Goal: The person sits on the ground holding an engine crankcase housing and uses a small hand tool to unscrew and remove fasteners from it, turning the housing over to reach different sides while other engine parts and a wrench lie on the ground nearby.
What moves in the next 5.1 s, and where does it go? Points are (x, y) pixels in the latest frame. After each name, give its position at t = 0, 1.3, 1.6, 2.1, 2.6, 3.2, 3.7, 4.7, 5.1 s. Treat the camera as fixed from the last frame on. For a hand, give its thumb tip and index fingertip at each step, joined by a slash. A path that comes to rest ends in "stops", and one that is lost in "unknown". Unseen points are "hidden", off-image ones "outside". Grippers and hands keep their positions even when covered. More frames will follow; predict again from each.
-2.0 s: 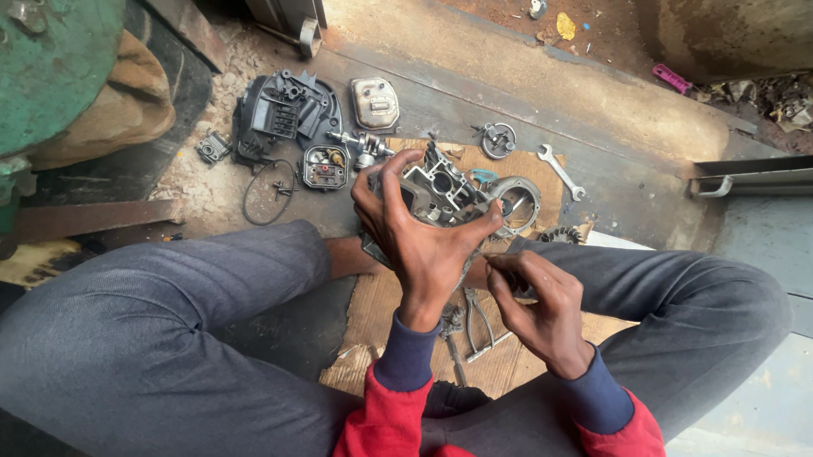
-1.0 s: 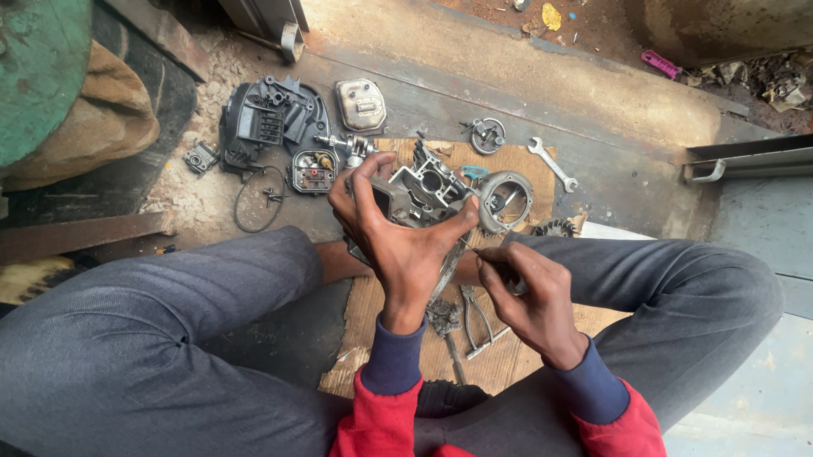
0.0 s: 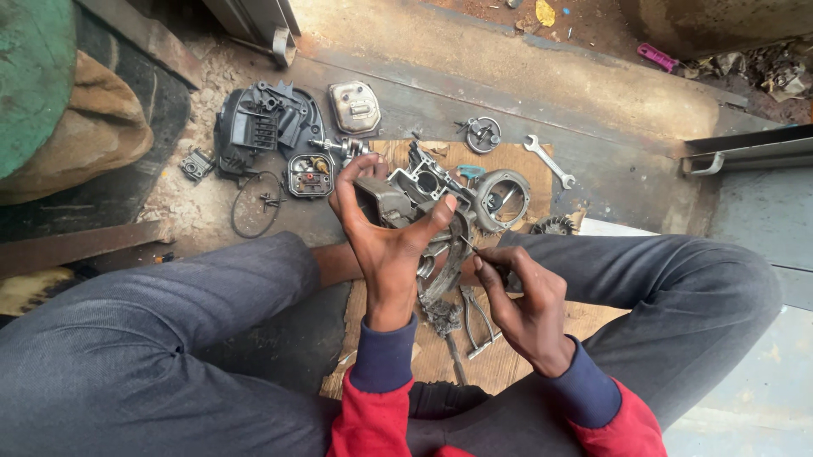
left hand: (452, 201)/(377, 157) (431, 214)/(365, 154) (437, 214)/(376, 152) (437, 216)/(380, 153) (441, 216)/(381, 152) (455, 208)/(388, 153) (476, 206)/(384, 159) (397, 223)/(385, 139) (397, 214)/(383, 139)
right hand: (481, 265)/(484, 253) (481, 265)/(486, 260) (490, 264)/(495, 259) (491, 266)/(497, 263) (491, 266)/(497, 263) (490, 263)/(494, 255) (501, 260)/(504, 264) (386, 290)/(375, 277) (392, 292)/(385, 285)

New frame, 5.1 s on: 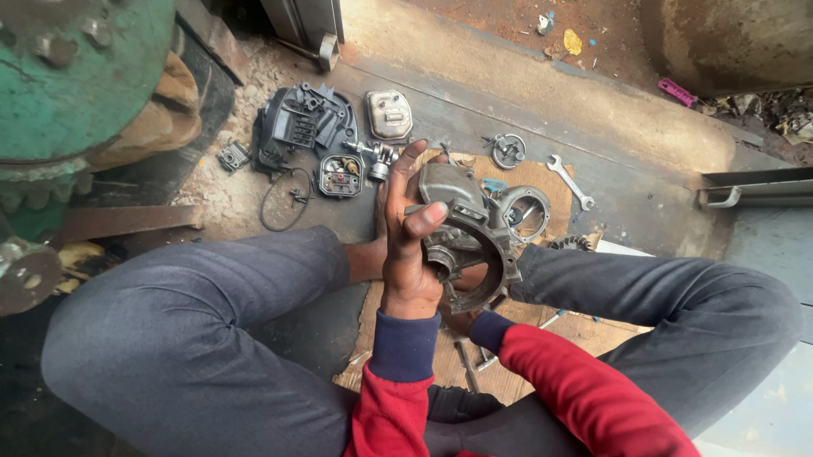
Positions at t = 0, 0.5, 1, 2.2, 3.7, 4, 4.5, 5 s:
grey metal crankcase housing: (462, 236) (463, 239) (494, 267) (487, 272) (486, 267) (488, 264) stops
small dark-handled screwdriver: hidden hidden (569, 286) (554, 289) (546, 281) (568, 271) (544, 288) (544, 289)
left hand: (435, 213)/(422, 143) (427, 197)/(430, 153) (500, 219)/(480, 177) (490, 229)/(476, 191) (483, 216)/(469, 185) (484, 211)/(468, 179) (476, 209)/(458, 179) (481, 208)/(452, 175)
right hand: (408, 295)/(402, 287) (511, 292)/(503, 272) (567, 294)/(573, 277) (559, 300)/(552, 277) (547, 281)/(547, 267) (559, 268)/(566, 259) (547, 294)/(548, 278) (548, 297)/(540, 282)

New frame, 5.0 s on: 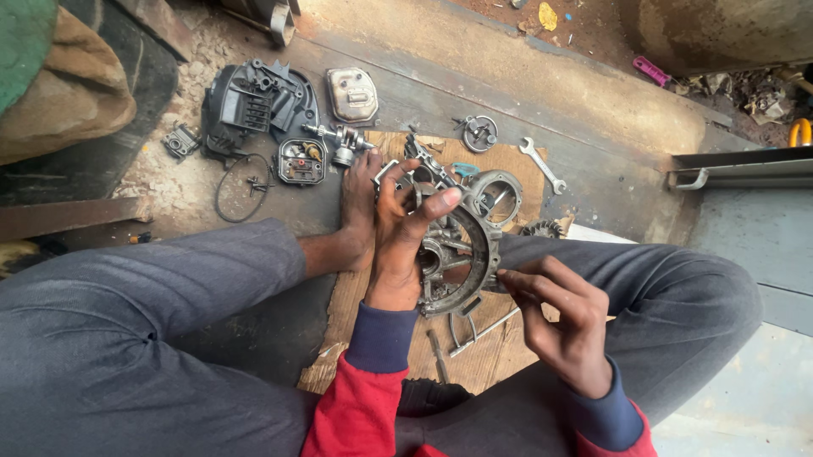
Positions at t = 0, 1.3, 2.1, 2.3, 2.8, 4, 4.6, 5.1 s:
grey metal crankcase housing: (453, 250) (446, 238) (443, 232) (440, 228) (440, 233) (439, 233) (433, 230) (433, 228)
small dark-handled screwdriver: (512, 281) (529, 282) (519, 274) (538, 273) (512, 281) (512, 281) (508, 285) (486, 296)
left hand: (446, 198)/(419, 161) (455, 211)/(404, 136) (474, 220)/(399, 141) (467, 219)/(395, 136) (458, 216)/(398, 141) (450, 217)/(398, 140) (425, 203)/(375, 140) (425, 197)/(379, 144)
right hand: (516, 288)/(508, 273) (520, 278)/(526, 271) (506, 267)/(512, 263) (525, 260)/(531, 256) (501, 273)/(505, 267) (502, 276)/(509, 268) (501, 282)/(505, 279) (483, 302)/(481, 290)

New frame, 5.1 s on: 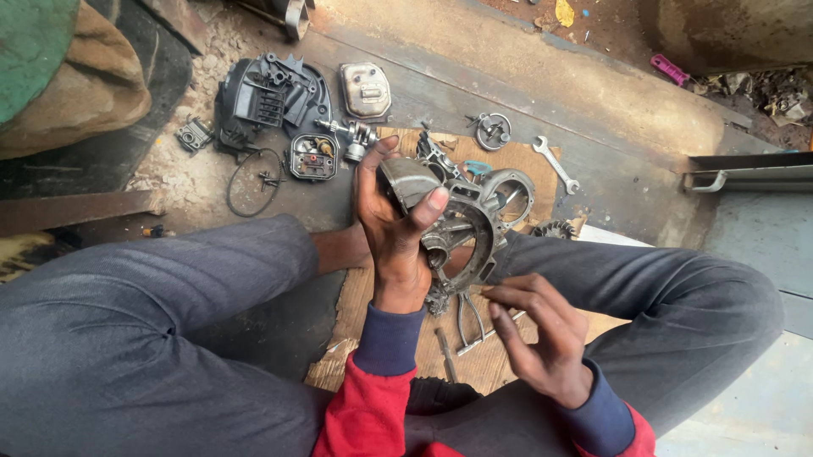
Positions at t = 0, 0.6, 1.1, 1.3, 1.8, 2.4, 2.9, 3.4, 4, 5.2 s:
small dark-handled screwdriver: (498, 297) (481, 293) (482, 293) (490, 289) (487, 295) (500, 290) (482, 301) (504, 299) (480, 293) (477, 287)
left hand: (439, 196)/(393, 141) (464, 202)/(408, 145) (463, 198)/(408, 144) (466, 196)/(409, 142) (463, 203)/(408, 146) (460, 205)/(409, 148) (458, 200)/(400, 145) (449, 206)/(402, 153) (409, 194)/(407, 154) (419, 178)/(418, 153)
right hand: (494, 303)/(493, 290) (478, 298)/(476, 282) (480, 300)/(476, 283) (488, 296)/(483, 281) (485, 297)/(478, 283) (491, 293)/(486, 279) (483, 306)/(476, 289) (496, 298)/(495, 287) (474, 298)/(481, 285) (469, 293)/(478, 280)

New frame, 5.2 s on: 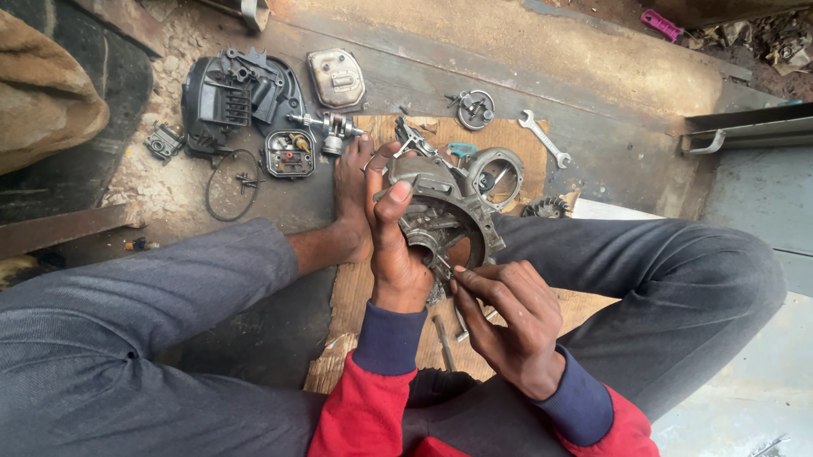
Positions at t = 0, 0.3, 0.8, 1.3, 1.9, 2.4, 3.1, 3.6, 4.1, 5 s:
grey metal crankcase housing: (440, 222) (442, 223) (441, 216) (439, 213) (446, 206) (437, 204) (436, 209) (440, 211) (447, 213) (451, 221)
small dark-handled screwdriver: (462, 278) (468, 277) (483, 276) (486, 271) (501, 261) (501, 263) (507, 256) (520, 267) (505, 293) (485, 280)
left hand: (400, 167)/(399, 141) (401, 184)/(405, 141) (411, 199)/(388, 153) (428, 204)/(388, 145) (470, 228)/(415, 156) (467, 225)/(403, 167) (459, 215)/(401, 165) (441, 237)/(401, 148) (459, 244)/(420, 154) (465, 236)/(427, 151)
right hand: (456, 284)/(462, 271) (463, 278)/(468, 269) (473, 273)/(480, 266) (479, 273)/(489, 267) (479, 264)/(486, 251) (480, 265)/(487, 256) (479, 262)/(488, 256) (520, 278)/(526, 265) (514, 290)/(524, 284) (480, 283)/(484, 269)

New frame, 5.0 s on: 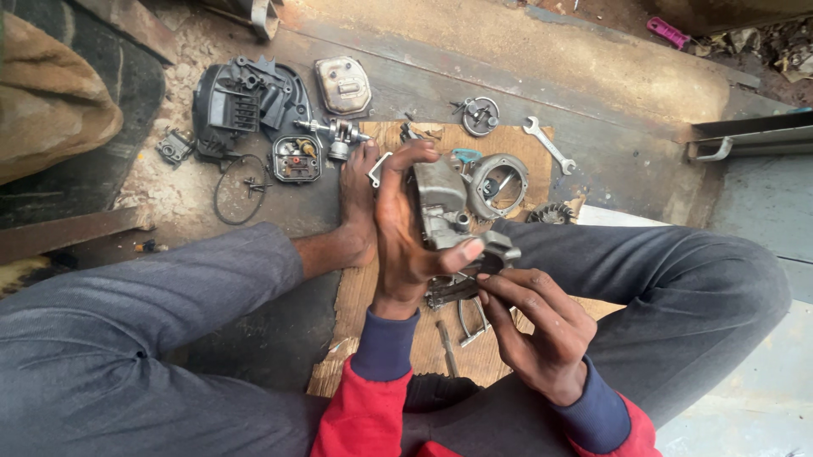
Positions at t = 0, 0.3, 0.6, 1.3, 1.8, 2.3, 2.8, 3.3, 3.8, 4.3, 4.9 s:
grey metal crankcase housing: (453, 226) (457, 226) (457, 228) (446, 227) (440, 230) (440, 231) (443, 233) (454, 248) (477, 263) (481, 228) (418, 182)
small dark-handled screwdriver: (488, 286) (486, 283) (482, 282) (479, 292) (465, 295) (462, 294) (513, 278) (569, 229) (569, 211) (609, 221) (539, 224)
left hand: (467, 241)/(431, 157) (477, 244)/(435, 161) (484, 241)/(438, 162) (440, 223)/(408, 146) (418, 209)/(388, 142) (407, 192)/(390, 155) (390, 183)/(399, 145) (350, 199)/(470, 148) (387, 176)/(507, 155) (411, 184)/(475, 137) (347, 170)/(412, 133)
right hand: (483, 288)/(487, 274) (483, 286)/(487, 272) (476, 284)/(479, 270) (475, 294)/(476, 276) (462, 302)/(461, 286) (460, 300)/(456, 283) (520, 277)/(531, 273) (511, 285)/(570, 219) (482, 320)/(558, 212) (483, 280)/(607, 204) (532, 243)/(531, 222)

